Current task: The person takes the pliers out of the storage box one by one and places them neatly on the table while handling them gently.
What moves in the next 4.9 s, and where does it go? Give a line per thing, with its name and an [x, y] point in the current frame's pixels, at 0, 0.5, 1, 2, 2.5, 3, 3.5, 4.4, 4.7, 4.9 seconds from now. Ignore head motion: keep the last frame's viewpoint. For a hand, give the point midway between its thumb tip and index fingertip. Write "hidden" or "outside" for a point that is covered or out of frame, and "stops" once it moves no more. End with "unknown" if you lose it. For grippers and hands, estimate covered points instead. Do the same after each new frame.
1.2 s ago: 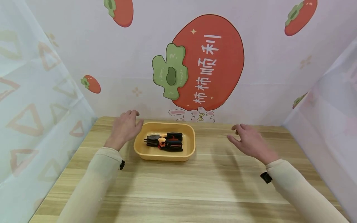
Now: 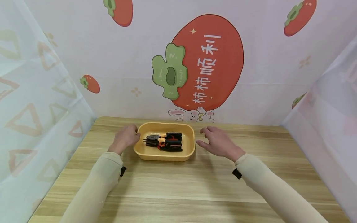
right hand: [196, 139] [183, 139] [176, 138] [168, 136] [167, 137] [163, 138] [162, 140] [163, 138] [163, 137] [165, 136]

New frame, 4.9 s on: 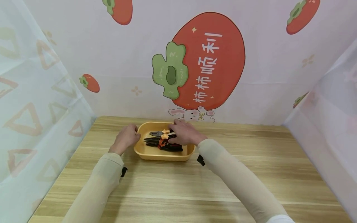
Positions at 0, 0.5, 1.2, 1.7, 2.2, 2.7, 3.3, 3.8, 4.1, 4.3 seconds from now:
combination pliers with yellow-orange and black handles: [166, 134] [170, 132] [185, 129] [195, 129] [204, 129] [209, 129] [212, 131] [210, 134] [209, 135] [207, 136]
right hand: [165, 136] [171, 134] [185, 132] [195, 132] [205, 133] [210, 133] [212, 136] [211, 139] [209, 141] [207, 142]

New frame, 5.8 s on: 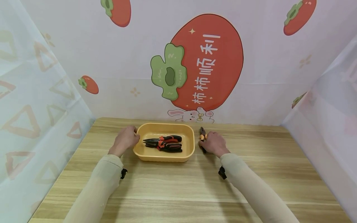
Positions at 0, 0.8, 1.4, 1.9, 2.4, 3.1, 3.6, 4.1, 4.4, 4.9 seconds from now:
right hand: [201, 143] [201, 143] [200, 144] [198, 145] [198, 146] [201, 142] [204, 138] [203, 136] [200, 135] [193, 135]

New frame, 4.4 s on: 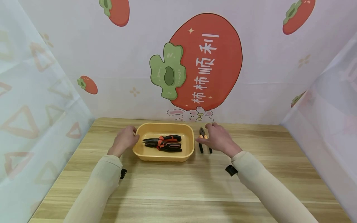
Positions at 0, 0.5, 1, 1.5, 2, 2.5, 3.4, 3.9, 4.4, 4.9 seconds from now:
right hand: [199, 134] [193, 134] [186, 133] [182, 134] [176, 136] [172, 137] [167, 137] [164, 139] [161, 140] [160, 142]

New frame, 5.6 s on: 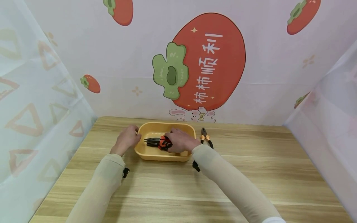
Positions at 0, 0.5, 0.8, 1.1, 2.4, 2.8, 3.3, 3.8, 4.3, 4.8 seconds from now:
needle-nose pliers with red and black handles: [163, 141] [164, 141] [164, 140] [165, 136] [177, 129] [182, 129] [189, 129] [195, 129] [199, 128] [205, 126]
right hand: [163, 143] [164, 142] [165, 140] [165, 138] [176, 132] [182, 133] [188, 134] [194, 133] [200, 132] [204, 131]

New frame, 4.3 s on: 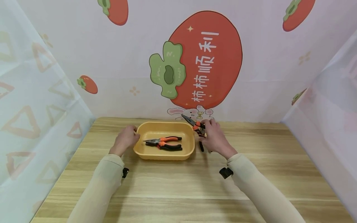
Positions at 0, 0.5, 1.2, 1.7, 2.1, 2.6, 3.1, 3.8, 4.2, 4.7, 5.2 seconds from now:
needle-nose pliers with red and black handles: [197, 126] [203, 125] [211, 125] [218, 126] [220, 128] [221, 131] [221, 134] [221, 135] stops
right hand: [198, 130] [202, 130] [210, 131] [217, 133] [219, 136] [220, 139] [220, 142] [220, 142] [219, 143] stops

